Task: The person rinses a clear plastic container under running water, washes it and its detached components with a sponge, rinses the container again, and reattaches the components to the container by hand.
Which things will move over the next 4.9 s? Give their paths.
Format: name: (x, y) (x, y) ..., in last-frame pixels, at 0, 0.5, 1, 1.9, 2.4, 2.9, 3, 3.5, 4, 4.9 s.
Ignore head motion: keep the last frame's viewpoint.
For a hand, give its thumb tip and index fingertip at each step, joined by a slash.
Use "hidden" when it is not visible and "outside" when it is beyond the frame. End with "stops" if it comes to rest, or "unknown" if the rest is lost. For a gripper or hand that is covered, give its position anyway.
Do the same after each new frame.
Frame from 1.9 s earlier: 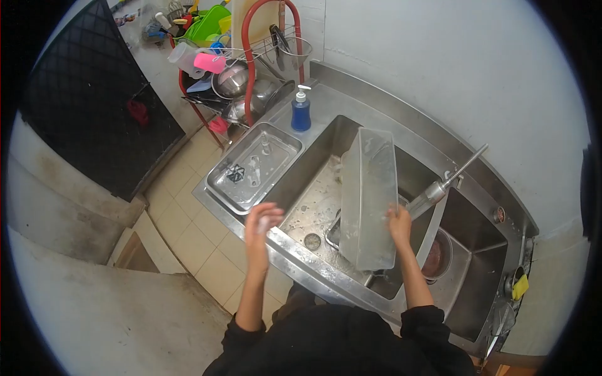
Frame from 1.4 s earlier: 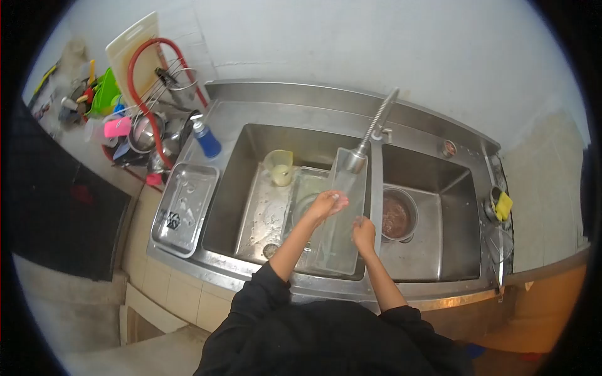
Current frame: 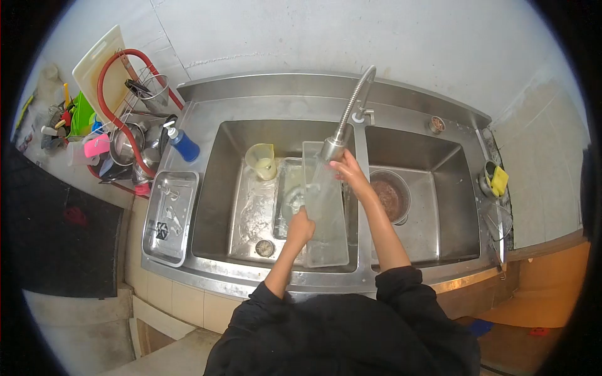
clear plastic container: (325, 204) (299, 196) (280, 209) (247, 208) (240, 206) (234, 182) (230, 180) (234, 183) (235, 180) (291, 187)
left hand: (308, 221)/(304, 211) (288, 182)/(281, 177) (273, 248)/(242, 211) (208, 247)/(177, 189) (202, 235)/(177, 175) (235, 173)/(222, 118) (244, 165)/(230, 110) (286, 167)/(269, 117) (222, 172)/(229, 107) (261, 114)/(264, 112)
right hand: (335, 165)/(332, 153) (284, 244)/(290, 235) (264, 222)/(272, 225) (329, 186)/(329, 186) (316, 201)/(315, 197) (291, 212)/(286, 212) (280, 211)/(275, 213) (264, 217)/(259, 221) (296, 214)/(292, 218) (334, 232)/(331, 232)

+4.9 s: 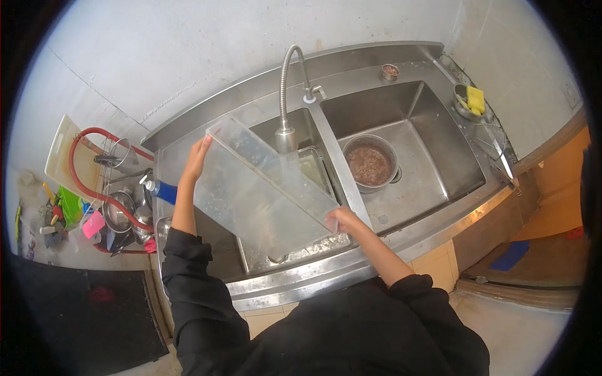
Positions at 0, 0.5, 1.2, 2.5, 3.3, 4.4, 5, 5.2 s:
clear plastic container: (265, 190) (276, 192) (308, 200) (303, 195) (277, 187) (271, 193) (284, 196) (283, 198)
flexible metal faucet sprayer: (286, 139) (286, 139) (286, 139) (285, 136) (257, 123) (272, 131) (268, 132) (276, 133)
left hand: (208, 138)/(214, 134) (203, 143)/(224, 137) (268, 158)/(260, 148) (288, 216)/(279, 192) (261, 207)/(256, 185) (266, 208)/(251, 191) (278, 213)/(263, 195) (277, 216)/(262, 199)
right hand: (327, 215)/(325, 215) (351, 219)/(342, 216) (355, 237)/(352, 229) (277, 149)/(286, 130) (251, 134)/(260, 116) (266, 143)/(269, 127) (264, 144)/(268, 125) (271, 146)/(274, 128)

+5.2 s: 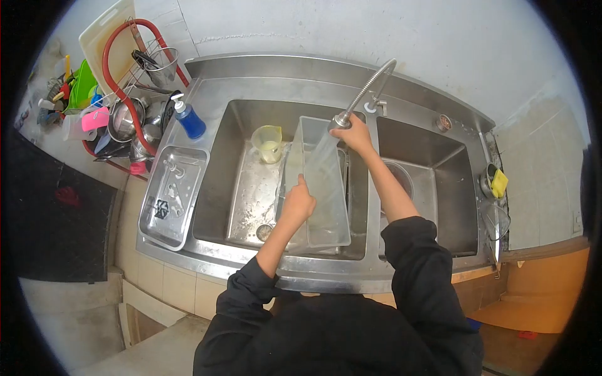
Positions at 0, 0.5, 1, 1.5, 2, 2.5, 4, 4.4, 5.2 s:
clear plastic container: (318, 185) (333, 183) (345, 178) (331, 195) (322, 169) (331, 163) (293, 164) (280, 164) (297, 190)
flexible metal faucet sprayer: (340, 123) (373, 142) (365, 137) (334, 119) (348, 126) (380, 145) (376, 148) (376, 148) (371, 138)
left hand: (305, 199)/(296, 176) (325, 191)/(315, 176) (327, 190)/(327, 169) (309, 204)/(312, 177) (310, 177)/(302, 163) (323, 166)/(313, 157) (266, 218)/(214, 185) (265, 190)/(218, 161) (312, 202)/(315, 161)
right hand: (333, 132)/(341, 118) (370, 149)/(371, 135) (358, 146)/(361, 134) (326, 127)/(337, 112) (339, 132)/(345, 124) (373, 153)/(376, 138) (346, 67)/(350, 80) (343, 81)/(350, 69) (359, 136)/(369, 129)

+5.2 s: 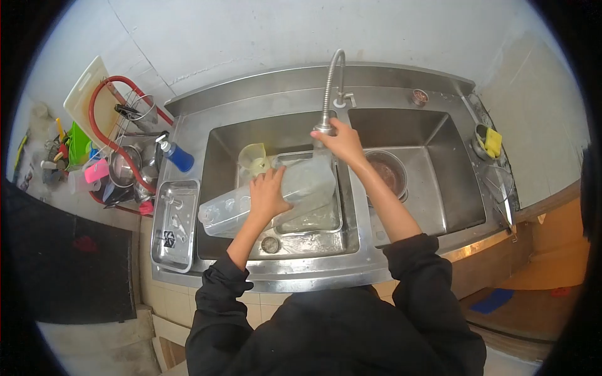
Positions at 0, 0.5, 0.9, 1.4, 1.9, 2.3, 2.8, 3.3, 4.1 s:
clear plastic container: (273, 197) (287, 196) (294, 198) (279, 210) (279, 205) (278, 193) (284, 182) (270, 183) (266, 187)
flexible metal faucet sprayer: (324, 133) (303, 125) (279, 112) (276, 111) (310, 126) (327, 132) (289, 118) (288, 120) (325, 134)
left hand: (289, 205)/(283, 167) (299, 212)/(320, 183) (299, 219)/(331, 201) (283, 229)/(308, 211) (288, 223)/(305, 201) (288, 199)/(283, 165) (278, 166)/(247, 154) (251, 175)/(227, 190) (242, 197)/(245, 215)
right hand: (314, 134)/(325, 124) (292, 130)/(305, 122) (267, 117)/(286, 109) (265, 116)/(281, 105) (302, 133)/(309, 122) (319, 137)/(323, 125) (276, 124)/(289, 114) (278, 124)/(292, 115) (315, 140)/(323, 127)

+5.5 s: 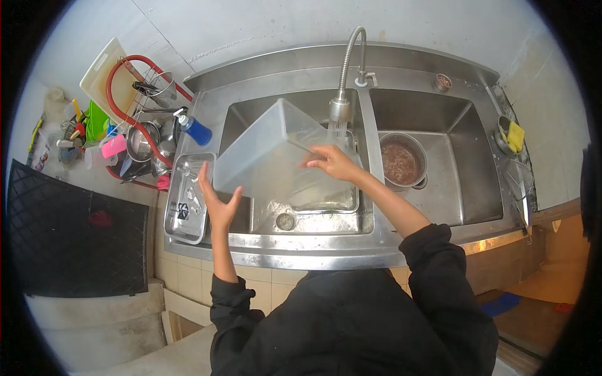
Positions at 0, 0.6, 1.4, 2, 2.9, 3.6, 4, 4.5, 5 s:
clear plastic container: (279, 158) (305, 175) (309, 153) (274, 141) (252, 132) (234, 143) (205, 155) (132, 224) (175, 271)
left hand: (241, 188)/(206, 164) (300, 209)/(271, 174) (318, 180)/(286, 145) (255, 181)/(209, 137) (208, 197)/(176, 164) (196, 192)/(160, 154) (178, 221)/(134, 177) (126, 329)/(100, 308) (156, 338)/(157, 321)
right hand: (308, 162)/(304, 156) (331, 181)/(324, 178) (324, 102)/(333, 103) (322, 104)/(335, 96) (333, 110)/(325, 123) (330, 125)/(319, 135) (310, 138)/(299, 137) (164, 238)/(184, 219) (185, 340)/(176, 328)

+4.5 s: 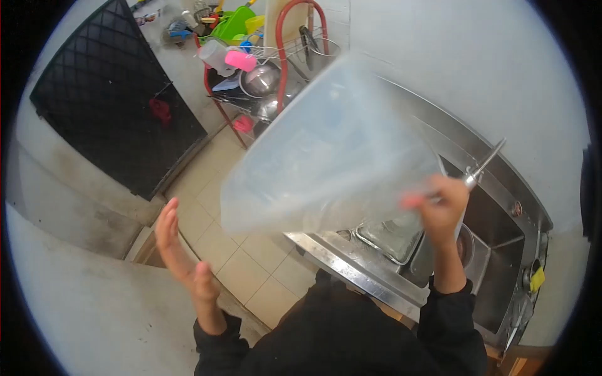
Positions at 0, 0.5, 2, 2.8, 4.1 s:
clear plastic container: (334, 155) (293, 226) (276, 224) (284, 227) (289, 233)
small metal tube component: (305, 140) (305, 140) (424, 210) (440, 216) (432, 224)
left hand: (218, 265)/(169, 205) (190, 276)/(199, 255) (158, 254)/(165, 231) (164, 263)/(176, 239) (170, 269)/(177, 243)
right hand: (399, 203)/(417, 200) (272, 308)/(272, 290) (437, 203)/(431, 202) (449, 207)/(449, 196) (447, 205)/(439, 210)

